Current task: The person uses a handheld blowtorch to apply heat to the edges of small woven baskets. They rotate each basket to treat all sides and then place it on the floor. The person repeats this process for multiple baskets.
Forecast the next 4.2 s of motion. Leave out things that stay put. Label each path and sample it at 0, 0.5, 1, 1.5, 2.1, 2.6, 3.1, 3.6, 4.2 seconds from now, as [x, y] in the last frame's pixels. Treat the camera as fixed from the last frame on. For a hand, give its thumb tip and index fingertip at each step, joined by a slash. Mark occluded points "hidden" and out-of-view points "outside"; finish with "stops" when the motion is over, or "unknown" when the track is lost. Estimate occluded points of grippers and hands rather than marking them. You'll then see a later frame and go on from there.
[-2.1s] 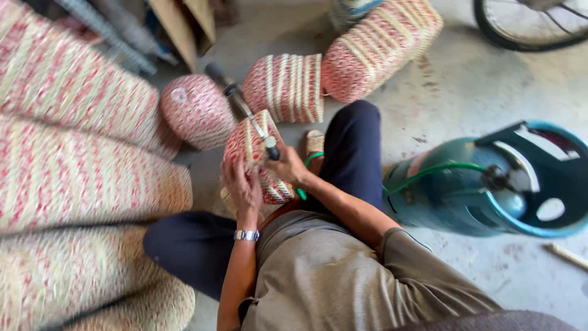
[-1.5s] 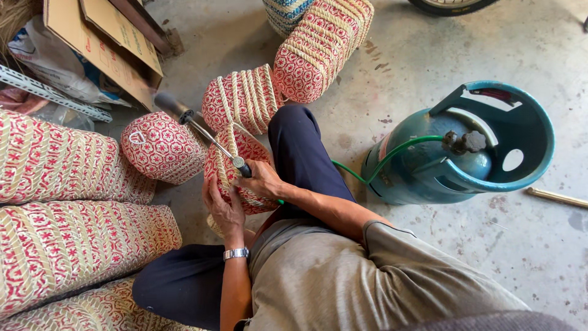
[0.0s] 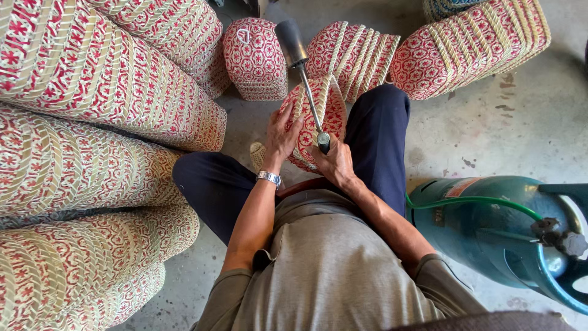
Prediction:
gas blowtorch with green hose: [309, 95] [332, 83] [332, 89] [325, 90] [343, 41] [342, 50] [310, 104] [310, 87] [315, 72]
small red-patterned woven basket: [307, 127] [306, 130] [300, 140] [294, 134] [267, 143] [236, 100] [178, 53] [185, 51] [209, 64]
small red-patterned woven basket: [333, 112] [330, 120] [312, 131] [315, 125] [303, 84] [254, 136] stops
left hand: [303, 119]/[289, 102] [307, 119]/[286, 94] [305, 110]/[295, 88] [300, 108]/[288, 84] [233, 149]/[230, 143] [232, 139]/[220, 131] [194, 108]/[181, 109] [196, 107]/[180, 108] [209, 114]/[188, 111]
right hand: [310, 148]/[321, 146] [320, 136]/[326, 143] [320, 149]/[326, 157] [318, 145]/[321, 148] [336, 86]/[347, 98] [349, 103]/[356, 102] [340, 138]/[354, 129] [339, 127]/[349, 115] [341, 110]/[353, 107]

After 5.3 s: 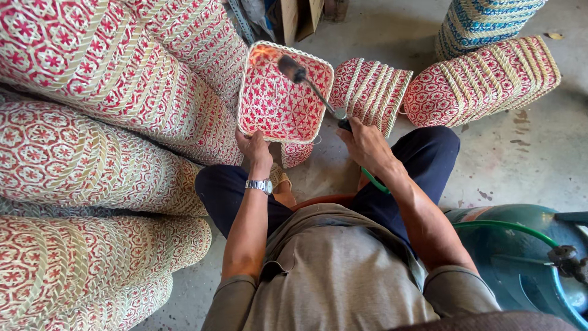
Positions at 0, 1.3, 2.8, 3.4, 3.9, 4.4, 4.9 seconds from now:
gas blowtorch with green hose: [321, 96] [346, 71] [304, 106] [308, 101] [322, 100] [308, 113] [305, 122]
small red-patterned woven basket: [284, 94] [280, 99] [275, 117] [259, 112] [236, 96] [246, 88] [264, 89]
left hand: [260, 129]/[246, 121] [282, 149]/[277, 137] [263, 148]/[250, 139] [251, 147]/[233, 140] [240, 138]/[218, 137] [248, 134]/[222, 129] [260, 136]/[243, 129]
right hand: [338, 132]/[347, 130] [335, 121]/[352, 125] [323, 137]/[333, 134] [335, 132]/[341, 126] [348, 131]/[352, 126] [327, 135]/[339, 136] [327, 136]/[334, 137]

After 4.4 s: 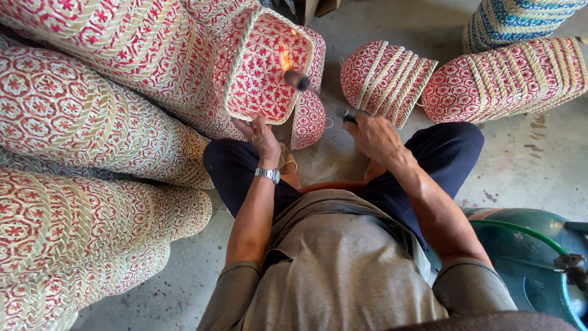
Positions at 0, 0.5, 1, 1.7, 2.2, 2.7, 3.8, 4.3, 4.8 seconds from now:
gas blowtorch with green hose: [327, 101] [322, 110] [336, 105] [414, 58] [402, 65] [428, 70] [376, 106] [374, 91] [382, 91]
small red-patterned woven basket: [264, 68] [282, 71] [295, 80] [301, 83] [328, 96] [318, 87] [261, 62] [263, 79] [242, 82]
left hand: [261, 116]/[235, 108] [273, 119]/[256, 111] [281, 120]/[271, 109] [273, 113]/[270, 112] [290, 107]/[267, 97] [323, 166]/[328, 145] [242, 97]/[238, 88] [222, 100]/[224, 99] [180, 94]/[191, 89]
right hand: [344, 125]/[356, 128] [343, 126]/[350, 129] [349, 129]/[358, 133] [403, 100]/[406, 119] [385, 106]/[391, 116] [405, 130]/[396, 130] [416, 147]/[415, 167] [409, 124]/[412, 145] [416, 126]/[419, 148]

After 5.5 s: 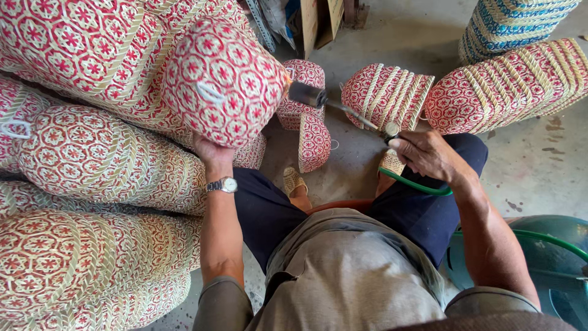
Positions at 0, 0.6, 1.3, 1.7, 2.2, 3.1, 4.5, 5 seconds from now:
gas blowtorch with green hose: [356, 114] [346, 110] [355, 97] [354, 100] [329, 101] [316, 114] [381, 68] [383, 34]
small red-patterned woven basket: [225, 83] [226, 85] [243, 99] [246, 99] [268, 97] [241, 87] [241, 90] [270, 80]
left hand: [190, 123]/[207, 105] [189, 122]/[206, 104] [200, 111]/[209, 121] [210, 108]/[219, 122] [244, 113]/[251, 115] [224, 110]/[227, 100] [210, 110]/[211, 100] [248, 102]/[257, 91]
right hand: [392, 143]/[403, 158] [381, 142]/[389, 152] [387, 121]/[395, 137] [383, 122]/[396, 137] [367, 123]/[376, 130] [354, 140]/[362, 139] [405, 94]/[410, 118] [398, 61]/[396, 84]

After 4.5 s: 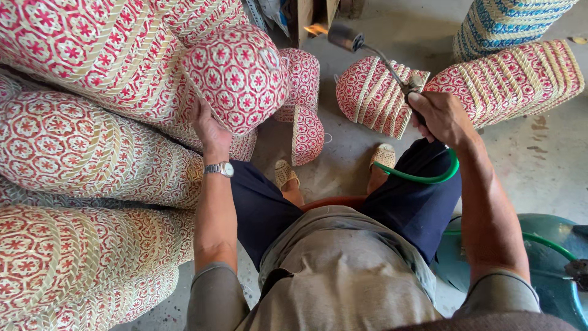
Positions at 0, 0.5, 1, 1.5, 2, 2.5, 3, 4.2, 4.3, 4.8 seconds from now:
gas blowtorch with green hose: [388, 66] [391, 28] [367, 37] [363, 40] [364, 37] [362, 37] [368, 35] [363, 36] [365, 35] [374, 35]
small red-patterned woven basket: [236, 78] [266, 67] [269, 81] [274, 76] [274, 72] [273, 77] [274, 75] [279, 60] [280, 58] [295, 57]
small red-patterned woven basket: [308, 136] [308, 136] [308, 136] [308, 136] [308, 136] [308, 136] [299, 124] [309, 109] [309, 109] [305, 159]
left hand: [202, 100]/[204, 89] [243, 91]/[253, 79] [259, 104]/[264, 99] [272, 90]/[249, 94] [284, 79]/[255, 52] [279, 87]/[248, 62] [290, 131]/[275, 127] [282, 79]/[250, 69] [286, 89]/[254, 80] [316, 201]/[315, 199]
right hand: [412, 95]/[415, 121] [406, 59]/[402, 84] [383, 66]/[381, 86] [377, 66]/[376, 84] [377, 64]/[377, 82] [374, 63]/[374, 81] [379, 61]/[378, 78] [370, 62]/[374, 78] [371, 61]/[375, 77] [375, 65]/[380, 79]

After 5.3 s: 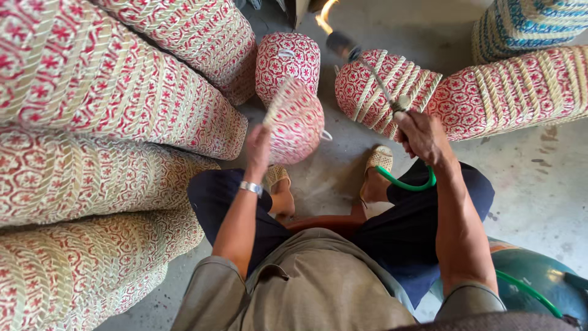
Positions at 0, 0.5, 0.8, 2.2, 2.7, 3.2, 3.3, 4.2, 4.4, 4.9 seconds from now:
gas blowtorch with green hose: [379, 81] [359, 120] [367, 126] [361, 137] [340, 139] [331, 149] [330, 156] [363, 138] [362, 135] [386, 123]
small red-patterned woven basket: [294, 122] [244, 152] [233, 158] [221, 141] [243, 168] [236, 154] [233, 152] [220, 185] [221, 169] [238, 150]
left hand: [269, 131]/[272, 136] [201, 118]/[207, 132] [184, 129]/[191, 119] [184, 121]/[189, 109] [216, 122]/[223, 130] [224, 114]/[228, 100] [219, 112]/[223, 97] [222, 121]/[229, 118] [262, 133]/[266, 122] [281, 154]/[287, 141]
right hand: [397, 115]/[399, 137] [400, 155]/[408, 174] [408, 163]/[415, 183] [403, 169]/[409, 188] [384, 170]/[395, 180] [374, 179]/[384, 182] [374, 183]/[383, 182] [402, 174]/[408, 190] [398, 177]/[408, 188] [416, 167]/[426, 183]

